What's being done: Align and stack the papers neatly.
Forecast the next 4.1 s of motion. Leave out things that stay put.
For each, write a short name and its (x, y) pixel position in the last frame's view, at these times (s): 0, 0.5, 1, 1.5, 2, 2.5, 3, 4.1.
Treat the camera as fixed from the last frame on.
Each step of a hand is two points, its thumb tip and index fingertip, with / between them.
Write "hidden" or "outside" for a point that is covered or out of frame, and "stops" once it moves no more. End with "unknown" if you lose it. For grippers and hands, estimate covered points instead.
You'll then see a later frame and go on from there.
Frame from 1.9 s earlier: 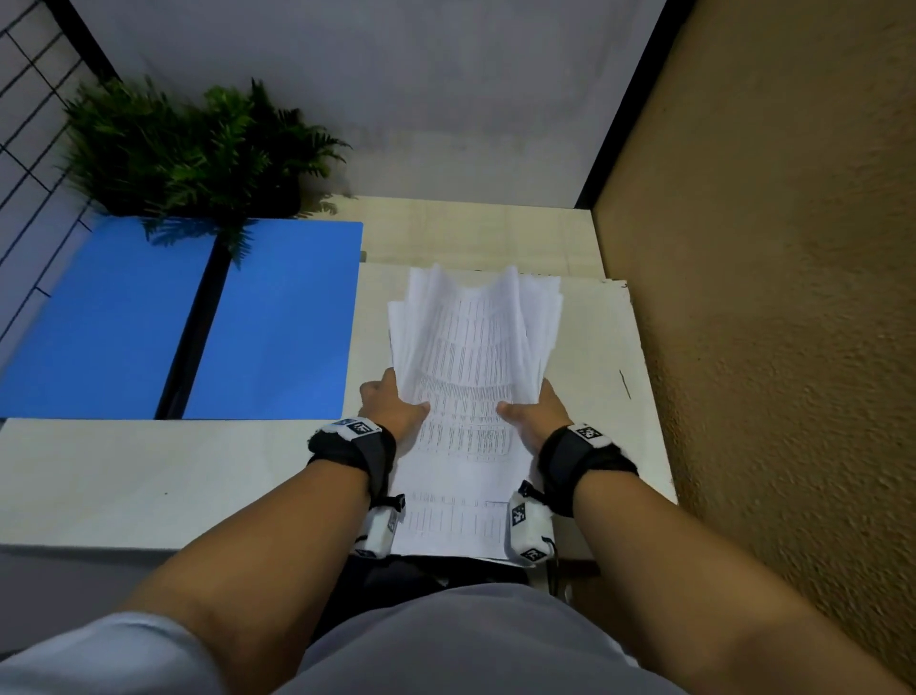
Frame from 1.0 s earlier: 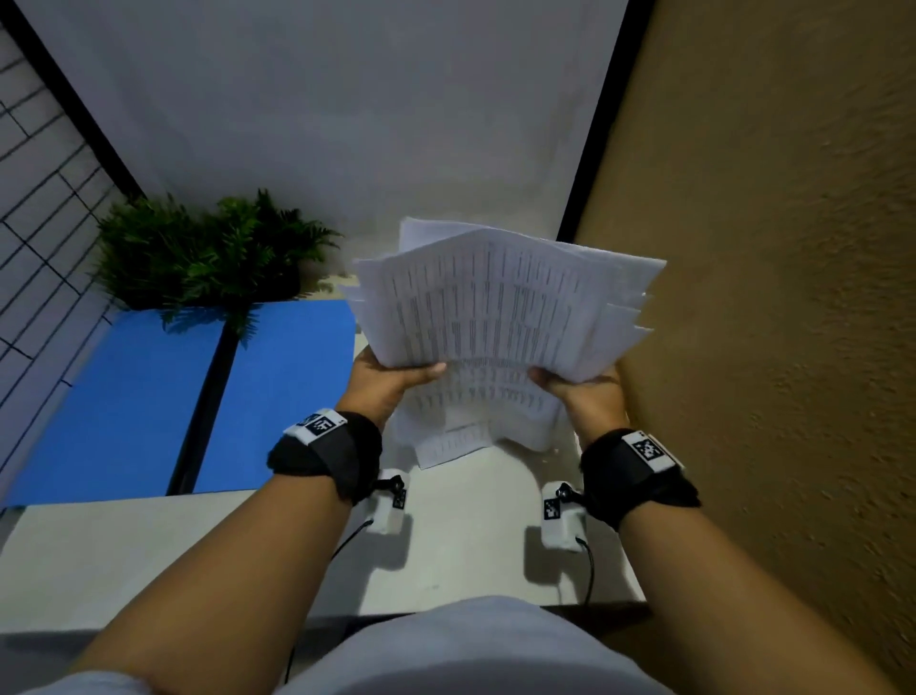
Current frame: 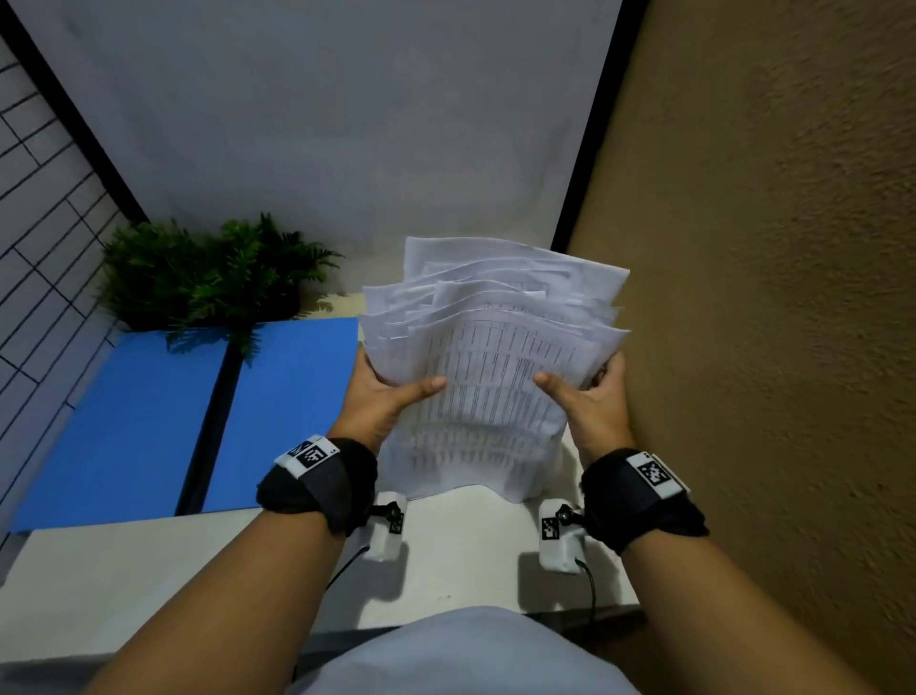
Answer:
stack of printed white papers: (487, 370) (476, 379) (464, 385) (464, 386) (470, 389) (464, 408) (458, 407) (465, 413)
left hand: (447, 382)/(401, 334) (386, 329)/(385, 311) (390, 322)/(390, 307) (389, 315)/(388, 313) (404, 318)/(397, 312) (405, 302)/(404, 304) (374, 298)/(404, 314) (446, 390)/(412, 337)
right hand: (532, 373)/(580, 342) (590, 346)/(582, 345) (544, 332)/(555, 317) (548, 344)/(558, 322) (565, 329)/(567, 333) (551, 338)/(543, 335) (535, 347)/(540, 329) (524, 378)/(542, 349)

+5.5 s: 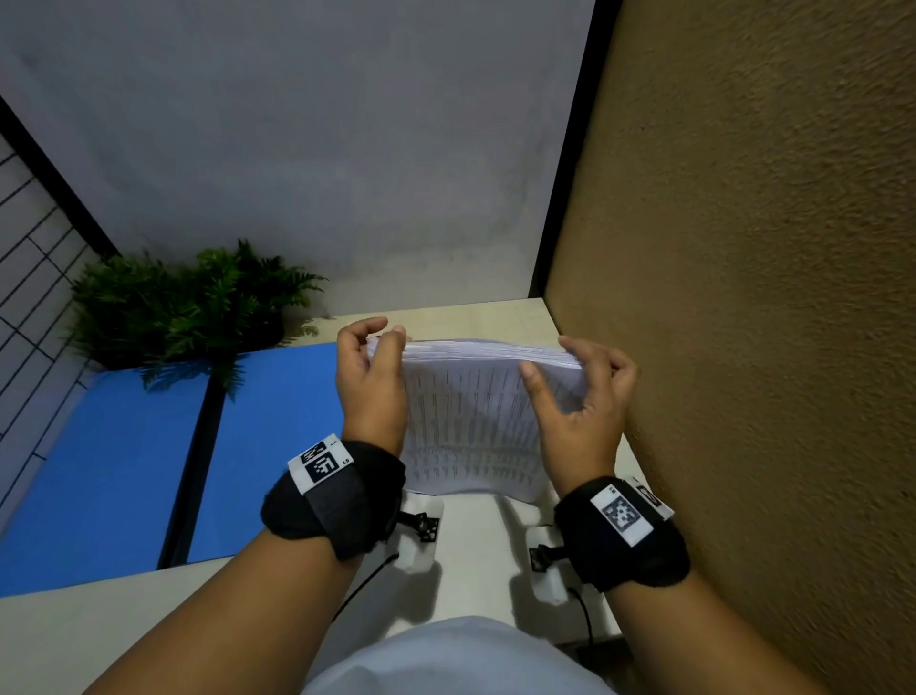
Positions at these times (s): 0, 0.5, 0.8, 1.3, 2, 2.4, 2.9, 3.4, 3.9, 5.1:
stack of printed white papers: (472, 418) (470, 409) (474, 402) (473, 396) (474, 390) (469, 402) (459, 402) (460, 393) (470, 401) (471, 402)
left hand: (398, 328)/(390, 320) (409, 331)/(383, 307) (441, 364)/(392, 310) (449, 377)/(400, 315) (440, 385)/(421, 351) (437, 356)/(406, 336) (395, 317)/(386, 314) (437, 337)/(395, 302) (448, 373)/(419, 341) (423, 373)/(421, 365)
right hand: (523, 372)/(552, 342) (527, 366)/(548, 335) (516, 366)/(541, 330) (513, 351)/(530, 330) (509, 363)/(562, 330) (509, 359)/(553, 323) (507, 356)/(522, 328) (510, 350)/(535, 313) (504, 372)/(545, 344) (494, 380)/(512, 374)

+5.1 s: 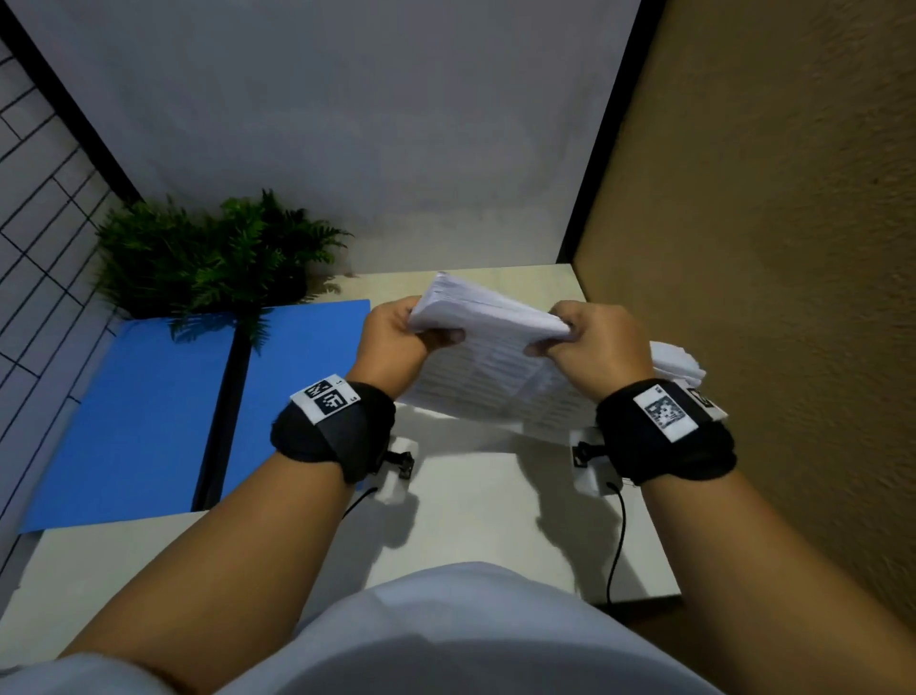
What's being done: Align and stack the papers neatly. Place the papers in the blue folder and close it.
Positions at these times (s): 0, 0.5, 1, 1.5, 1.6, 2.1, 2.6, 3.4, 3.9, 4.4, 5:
stack of printed white papers: (508, 365) (518, 366) (513, 383) (506, 392) (499, 391) (479, 338) (501, 358) (463, 330) (408, 362) (394, 384) (400, 423)
blue folder with black spine: (226, 408) (226, 408) (226, 408) (226, 408) (226, 408) (226, 408) (226, 408) (226, 408) (219, 406) (312, 437) (322, 442)
left hand: (460, 333)/(458, 324) (429, 358)/(420, 338) (432, 378)/(415, 357) (433, 386)/(411, 359) (426, 386)/(414, 359) (418, 349)/(369, 315) (474, 300)/(445, 280) (414, 326)/(404, 310) (236, 464)/(199, 466) (326, 531)/(323, 528) (185, 519)/(165, 523)
right hand: (533, 343)/(551, 338) (589, 387)/(612, 364) (592, 399)/(609, 382) (590, 396)/(618, 353) (589, 400)/(597, 361) (534, 333)/(534, 328) (561, 325)/(613, 274) (509, 388)/(516, 363) (458, 423)/(457, 401) (442, 436)/(441, 416) (427, 462)/(455, 445)

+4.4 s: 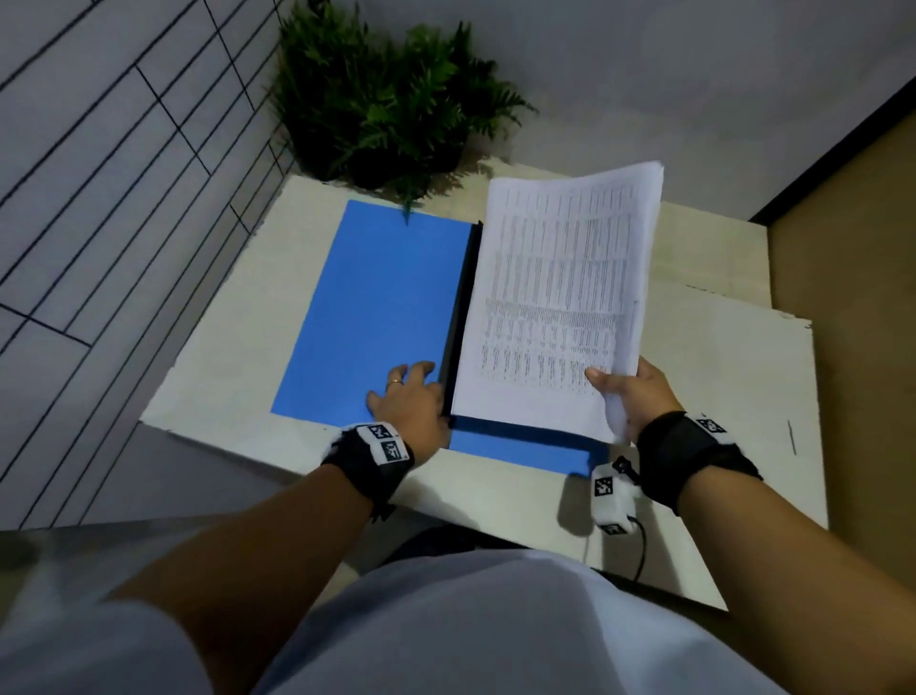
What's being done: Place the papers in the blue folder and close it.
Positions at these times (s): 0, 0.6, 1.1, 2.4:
stack of printed white papers: (554, 304) (533, 343) (558, 347) hidden
blue folder with black spine: (459, 330) (458, 336) (533, 328) (335, 307)
left hand: (437, 421)/(435, 417) (316, 360)/(296, 356) (515, 333)/(508, 328) (398, 382)/(363, 336)
right hand: (589, 378)/(591, 355) (554, 394)/(578, 386) (568, 379)/(604, 382) (407, 385)/(401, 361)

